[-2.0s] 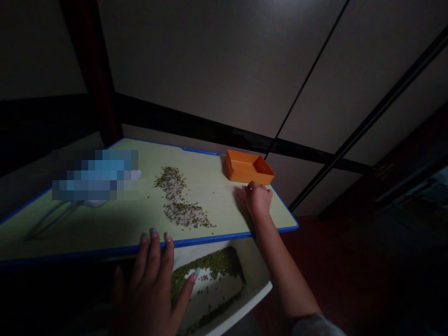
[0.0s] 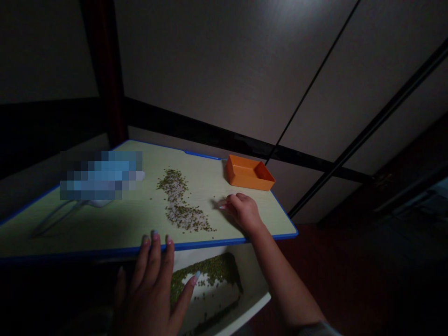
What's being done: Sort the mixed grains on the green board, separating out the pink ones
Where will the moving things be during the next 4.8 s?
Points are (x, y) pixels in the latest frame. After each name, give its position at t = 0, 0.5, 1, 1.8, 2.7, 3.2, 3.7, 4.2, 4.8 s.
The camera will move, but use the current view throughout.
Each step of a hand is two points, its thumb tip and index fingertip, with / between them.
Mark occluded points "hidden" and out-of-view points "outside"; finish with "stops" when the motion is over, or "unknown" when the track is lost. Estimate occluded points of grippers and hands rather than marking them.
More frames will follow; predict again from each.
translucent pink plastic scraper: (223, 203) (223, 204) (216, 199) (209, 205) (215, 211) (219, 212) (225, 205) (228, 206) (227, 210)
right hand: (224, 204)/(228, 204) (220, 207)/(221, 205) (218, 208)/(209, 196) (222, 211)/(202, 204) (222, 206)/(219, 210) (224, 206)/(221, 210) (232, 200)/(227, 200) (234, 202)/(227, 202) (234, 205)/(225, 206)

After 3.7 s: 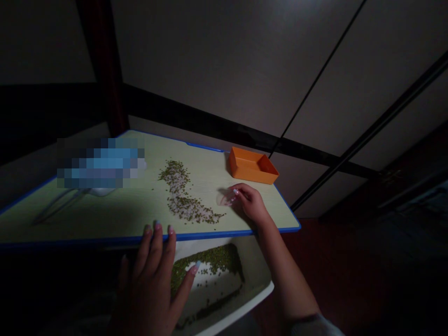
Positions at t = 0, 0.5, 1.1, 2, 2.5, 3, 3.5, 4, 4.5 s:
translucent pink plastic scraper: (227, 197) (230, 198) (229, 202) (229, 202) (229, 204) stops
left hand: (191, 268)/(176, 234) (190, 266)/(175, 233) (191, 266)/(176, 233) (191, 269)/(176, 233) (190, 263)/(174, 231) (190, 259)/(165, 228) (191, 256)/(173, 227) (194, 255)/(174, 227) (195, 255)/(175, 227)
right hand: (234, 192)/(229, 192) (236, 194)/(230, 194) (236, 197)/(227, 198) (229, 201)/(228, 199) (227, 203)/(227, 201) (225, 204)/(228, 199) (225, 203)/(228, 200) (223, 206)/(227, 203) (224, 207)/(227, 203)

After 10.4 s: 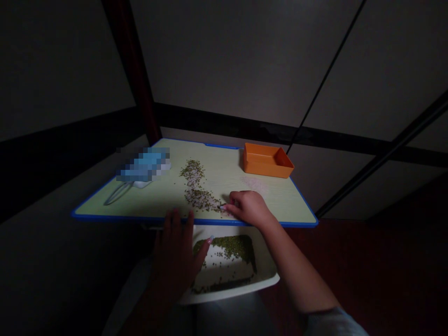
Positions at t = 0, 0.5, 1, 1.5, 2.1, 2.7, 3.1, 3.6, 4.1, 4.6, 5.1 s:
translucent pink plastic scraper: (228, 209) (233, 209) (244, 201) (250, 194) (244, 202) (243, 202) (247, 200) (244, 201) stops
right hand: (225, 207)/(232, 206) (228, 206)/(237, 208) (240, 197)/(248, 200) (247, 193)/(254, 197) (241, 200)/(249, 204) (240, 200)/(248, 204) (245, 197)/(252, 201) (241, 198)/(248, 202) stops

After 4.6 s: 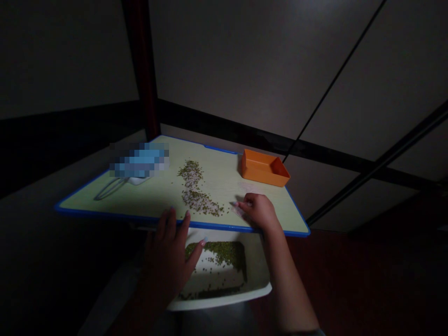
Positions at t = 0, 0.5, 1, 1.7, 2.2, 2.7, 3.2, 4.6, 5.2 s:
translucent pink plastic scraper: (241, 206) (240, 205) (237, 202) (254, 193) (224, 192) (213, 206) (233, 203) (244, 204) (246, 204)
right hand: (238, 203)/(244, 208) (236, 202)/(243, 206) (234, 199)/(241, 204) (251, 185)/(257, 191) (220, 188)/(227, 189) (207, 205)/(215, 204) (228, 199)/(234, 198) (236, 196)/(240, 199) (238, 197)/(243, 199)

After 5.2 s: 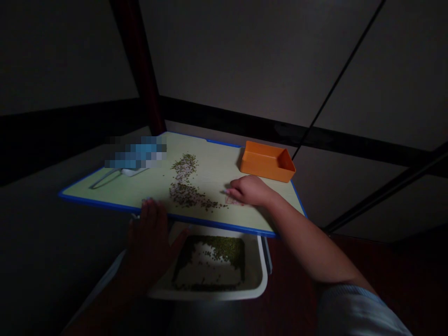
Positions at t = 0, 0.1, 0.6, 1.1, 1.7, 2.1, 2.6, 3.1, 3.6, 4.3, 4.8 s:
translucent pink plastic scraper: (237, 200) (236, 199) (238, 207) (234, 215) (238, 198) (237, 204) (242, 208) (240, 211) (238, 216) (240, 210) (236, 216)
left hand: (183, 228)/(162, 205) (183, 227)/(161, 206) (185, 227)/(163, 204) (186, 228)/(164, 205) (188, 230)/(166, 204) (190, 229)/(167, 205) (189, 229)/(175, 203) (193, 247)/(194, 237) (187, 234)/(188, 227) stops
right hand: (227, 192)/(235, 195) (227, 193)/(235, 196) (225, 198)/(233, 202) (219, 206)/(228, 210) (228, 188)/(236, 192) (224, 195)/(233, 199) (225, 201)/(239, 203) (223, 201)/(234, 206) (223, 207)/(237, 212) (224, 198)/(237, 202) (220, 205)/(233, 209)

